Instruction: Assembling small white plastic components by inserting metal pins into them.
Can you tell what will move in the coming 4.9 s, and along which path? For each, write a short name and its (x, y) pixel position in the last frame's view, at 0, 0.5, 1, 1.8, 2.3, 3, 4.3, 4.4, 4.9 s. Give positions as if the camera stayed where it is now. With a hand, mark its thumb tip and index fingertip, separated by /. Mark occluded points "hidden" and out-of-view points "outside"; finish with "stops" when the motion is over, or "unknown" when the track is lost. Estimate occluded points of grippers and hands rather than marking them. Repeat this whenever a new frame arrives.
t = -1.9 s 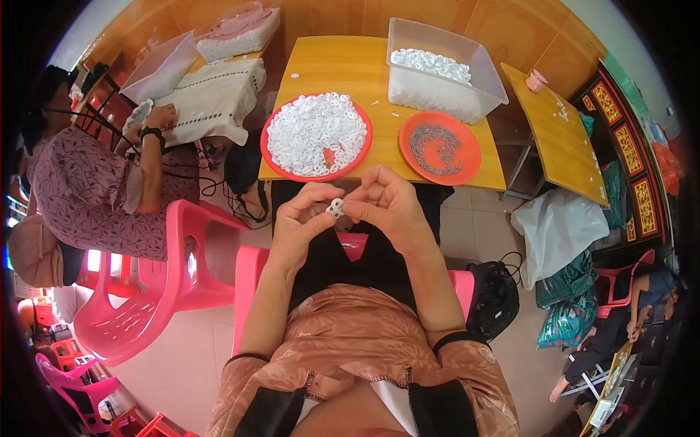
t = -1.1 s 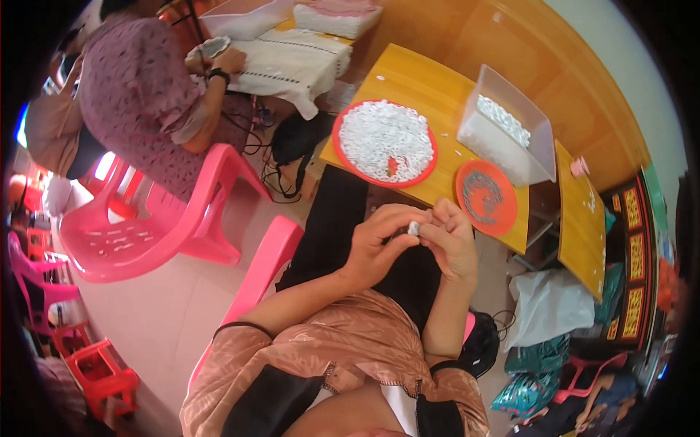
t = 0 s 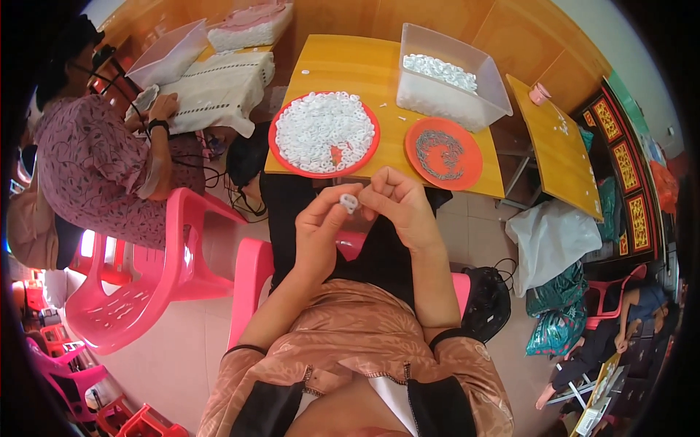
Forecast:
small white plastic component: (349, 202) (344, 199) (341, 197) (335, 200) (334, 203) (332, 192) hidden hidden hidden
left hand: (347, 206)/(357, 189) (338, 203)/(350, 184) (334, 194)/(350, 181) (325, 196)/(349, 181) (323, 198)/(346, 186) (319, 192)/(340, 178) (330, 169)/(322, 148) (335, 168)/(325, 147) (339, 182)/(319, 161)
right hand: (368, 198)/(381, 195) (356, 196)/(351, 213) (352, 198)/(347, 207) (335, 209)/(349, 205) (333, 212)/(346, 210) (333, 203)/(338, 194) (371, 177)/(375, 182) (371, 162)/(373, 165) (351, 148)/(345, 145)

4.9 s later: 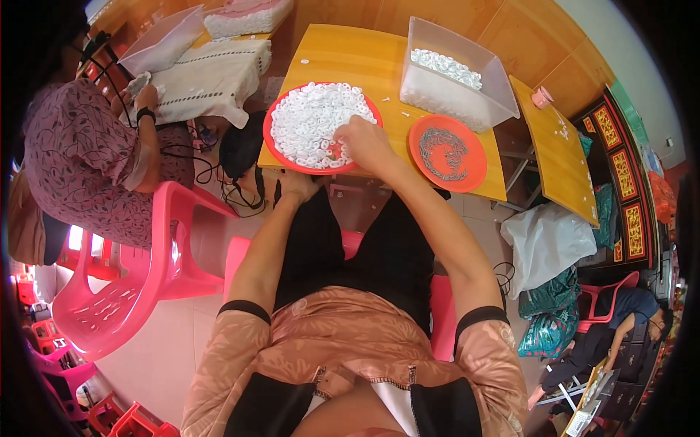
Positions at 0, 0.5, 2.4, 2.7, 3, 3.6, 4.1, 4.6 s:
left hand: (333, 177)/(312, 154) (327, 181)/(311, 163) (365, 211)/(368, 208) unknown
right hand: (348, 143)/(342, 139) (331, 151)/(335, 150) (461, 168)/(471, 159) (459, 167)/(465, 163) (464, 152)/(468, 157) (435, 159)/(434, 151) (381, 186)/(380, 168) (371, 185)/(364, 187)

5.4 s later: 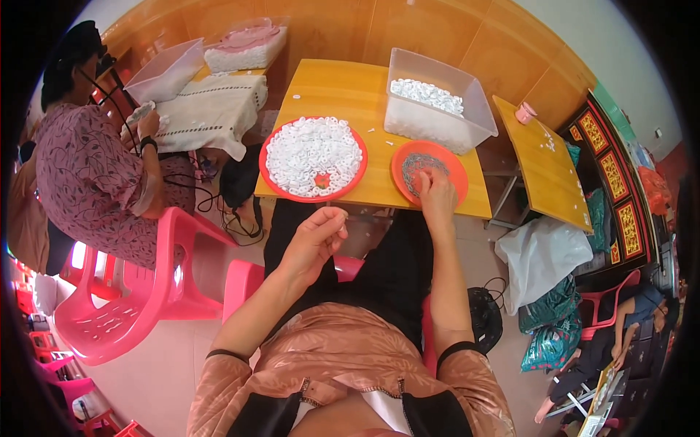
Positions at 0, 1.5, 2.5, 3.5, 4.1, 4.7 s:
left hand: (343, 215)/(346, 216) (324, 206)/(329, 198) (328, 207)/(329, 201) (330, 209)/(329, 202) stops
right hand: (425, 173)/(429, 174) (348, 210)/(342, 203) (346, 208)/(339, 205) (341, 209)/(337, 206) (346, 209)/(341, 202) (343, 212)/(338, 207)

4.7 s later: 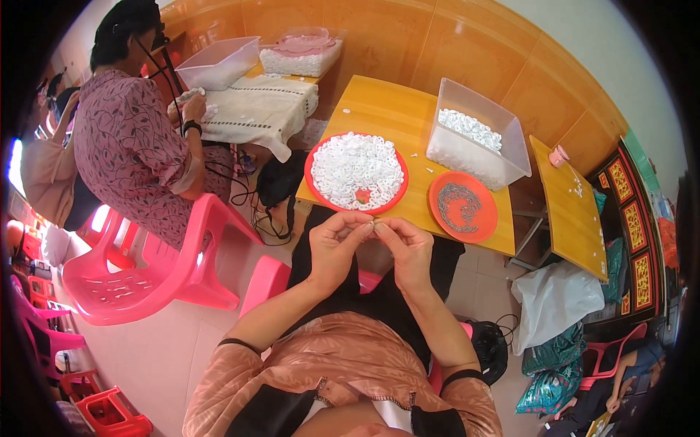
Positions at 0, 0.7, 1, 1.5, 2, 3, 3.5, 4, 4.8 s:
small white plastic insert: (373, 222) (338, 188) (318, 177) (316, 177) (371, 217) (370, 223) (368, 223) (369, 223) hidden
small white plastic component: hidden hidden hidden hidden (364, 201) (378, 216) (380, 218) (377, 222) (368, 231)
left hand: (370, 226)/(371, 218) (333, 191)/(334, 185) (311, 177)/(311, 170) (311, 178)/(311, 169) (363, 217)/(365, 210) (367, 222)/(369, 215) (368, 224)/(369, 215) (368, 228)/(367, 215) (372, 240)/(383, 224)
right hand: (382, 228)/(377, 223) (391, 209)/(386, 206) (384, 184)/(382, 178) (362, 179)/(364, 177) (377, 199)/(370, 193) (391, 223)/(388, 210) (390, 223)/(386, 210) (388, 228)/(386, 215) (384, 236)/(402, 239)

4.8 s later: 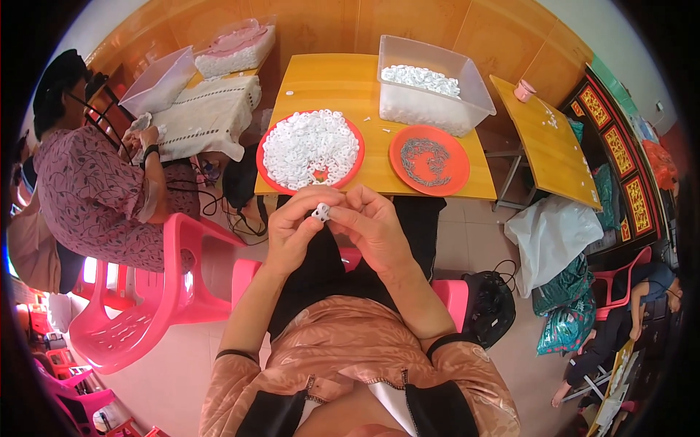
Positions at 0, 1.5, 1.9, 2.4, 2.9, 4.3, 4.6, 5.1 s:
left hand: (326, 220)/(336, 200) (323, 204)/(337, 192) (316, 203)/(331, 193) (315, 203)/(338, 192) (308, 212)/(333, 198) (305, 212)/(329, 199) (324, 212)/(335, 194) (335, 218)/(337, 193)
right hand: (340, 213)/(360, 211) (336, 206)/(329, 218) (326, 218)/(328, 206) (328, 220)/(329, 199) (318, 230)/(326, 209) (323, 227)/(323, 209) (336, 211)/(325, 214) (339, 205)/(327, 218)

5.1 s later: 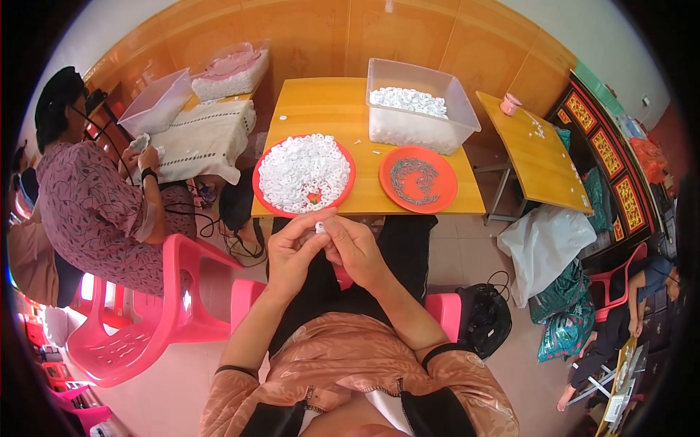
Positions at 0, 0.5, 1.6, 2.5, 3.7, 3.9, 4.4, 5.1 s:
small white plastic component: (320, 227) (317, 246) hidden hidden hidden hidden hidden hidden
small white plastic insert: hidden hidden hidden hidden (323, 222) (325, 222) (311, 224) (309, 224)
left hand: (328, 235)/(330, 212) (306, 222)/(303, 194) (313, 195)/(314, 192) (312, 188)/(308, 181) (320, 224)/(324, 212) (323, 224)/(330, 214) (308, 224)/(313, 219) (304, 225)/(307, 213)
right hand: (332, 222)/(321, 236) (323, 239)/(329, 256) (370, 203)/(374, 218) (357, 218)/(361, 226) (413, 187)/(417, 186) (403, 182)/(406, 183) (324, 216)/(331, 217) (325, 230)/(329, 223)

